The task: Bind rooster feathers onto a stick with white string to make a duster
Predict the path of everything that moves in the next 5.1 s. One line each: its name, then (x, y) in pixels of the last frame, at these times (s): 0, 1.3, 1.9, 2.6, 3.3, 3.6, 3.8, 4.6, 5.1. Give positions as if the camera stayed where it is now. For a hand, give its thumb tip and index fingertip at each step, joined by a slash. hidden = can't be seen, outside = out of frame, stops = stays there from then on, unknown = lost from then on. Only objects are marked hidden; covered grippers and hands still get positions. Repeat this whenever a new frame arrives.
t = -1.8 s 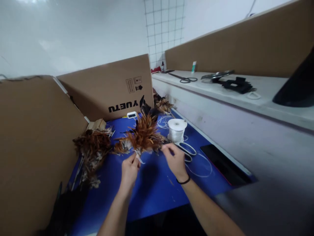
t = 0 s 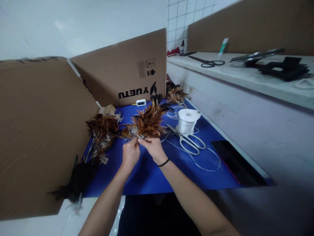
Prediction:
rooster feather duster on a stick: (148, 121) (153, 123) (153, 125) (145, 146) (184, 158) (170, 113) (167, 113) (169, 112) (163, 109)
left hand: (137, 142)/(141, 144) (141, 139)/(141, 150) (141, 140)/(140, 145) (131, 148)/(126, 151) (151, 143)/(137, 149) (144, 126)/(132, 136) (144, 128)/(135, 138) (146, 130)/(145, 125) (145, 132)/(143, 125)
right hand: (139, 140)/(140, 144) (144, 142)/(148, 145) (147, 143)/(146, 147) (149, 138)/(149, 140) unknown

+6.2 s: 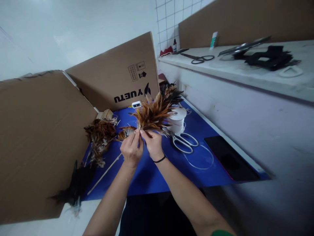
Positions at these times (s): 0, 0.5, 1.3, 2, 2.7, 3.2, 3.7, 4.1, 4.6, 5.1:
left hand: (140, 138)/(140, 130) (140, 132)/(140, 131) (137, 135)/(138, 134) (138, 133)/(139, 141) (137, 133)/(139, 133) (140, 136)/(138, 130) (139, 135)/(142, 133) (141, 132)/(141, 128) (142, 133)/(145, 138) (137, 134)/(140, 140)
right hand: (141, 131)/(141, 137) (143, 131)/(142, 136) (142, 131)/(147, 138) (140, 132)/(140, 136) (140, 133)/(139, 139) (140, 132)/(140, 137) (141, 132)/(141, 135) (142, 132)/(144, 139) (141, 132)/(145, 139) (140, 133)/(141, 140)

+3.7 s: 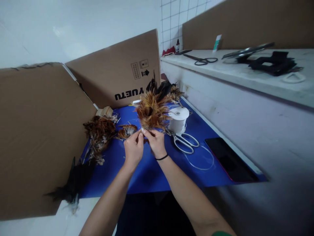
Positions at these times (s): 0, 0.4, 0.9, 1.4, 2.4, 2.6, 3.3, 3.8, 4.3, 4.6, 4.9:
left hand: (141, 133)/(144, 131) (143, 131)/(143, 126) (145, 131)/(147, 137) (140, 132)/(142, 138) (143, 134)/(144, 130) (142, 131)/(145, 136) (139, 124)/(140, 130) (144, 129)/(141, 130) (143, 130)/(140, 130) (141, 128)/(141, 128) (141, 129)/(141, 131)

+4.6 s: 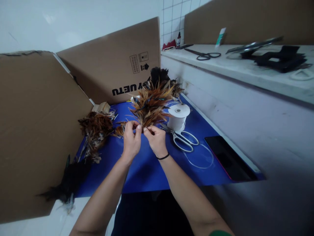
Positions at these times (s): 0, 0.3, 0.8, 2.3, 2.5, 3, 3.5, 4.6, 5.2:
rooster feather duster on a stick: (151, 106) (151, 106) (149, 104) (148, 108) (150, 107) (154, 107) (155, 109) (159, 105) (160, 110)

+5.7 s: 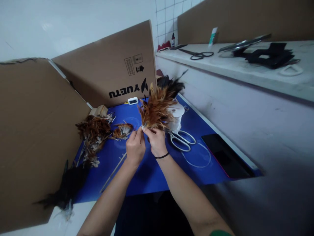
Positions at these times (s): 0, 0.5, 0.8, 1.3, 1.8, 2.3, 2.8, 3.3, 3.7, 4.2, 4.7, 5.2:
rooster feather duster on a stick: (158, 108) (159, 107) (159, 107) (158, 105) (158, 107) (158, 106) (155, 105) (149, 107) (149, 110) (152, 111) (155, 111) (157, 110)
left hand: (142, 134)/(143, 128) (141, 128)/(141, 124) (143, 126)/(143, 126) (141, 128)/(142, 130) (141, 129)/(143, 131) (144, 132)/(144, 133) (144, 125)/(140, 123) (143, 126)/(143, 132) (139, 129)/(141, 137) (138, 131)/(139, 138) (140, 131)/(139, 129) (141, 132)/(140, 125)

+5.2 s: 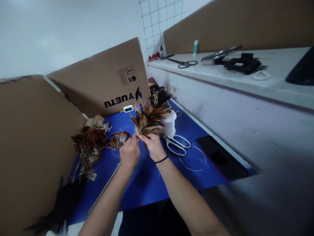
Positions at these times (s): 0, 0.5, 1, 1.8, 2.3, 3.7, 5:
rooster feather duster on a stick: (150, 117) (148, 116) (152, 116) (149, 115) (154, 116) (157, 116) (152, 116)
left hand: (137, 140)/(136, 133) (137, 139)/(136, 134) (138, 140)/(138, 132) (137, 136)/(139, 140) (139, 139)/(139, 132) (141, 140)/(142, 133) (139, 136)/(140, 141)

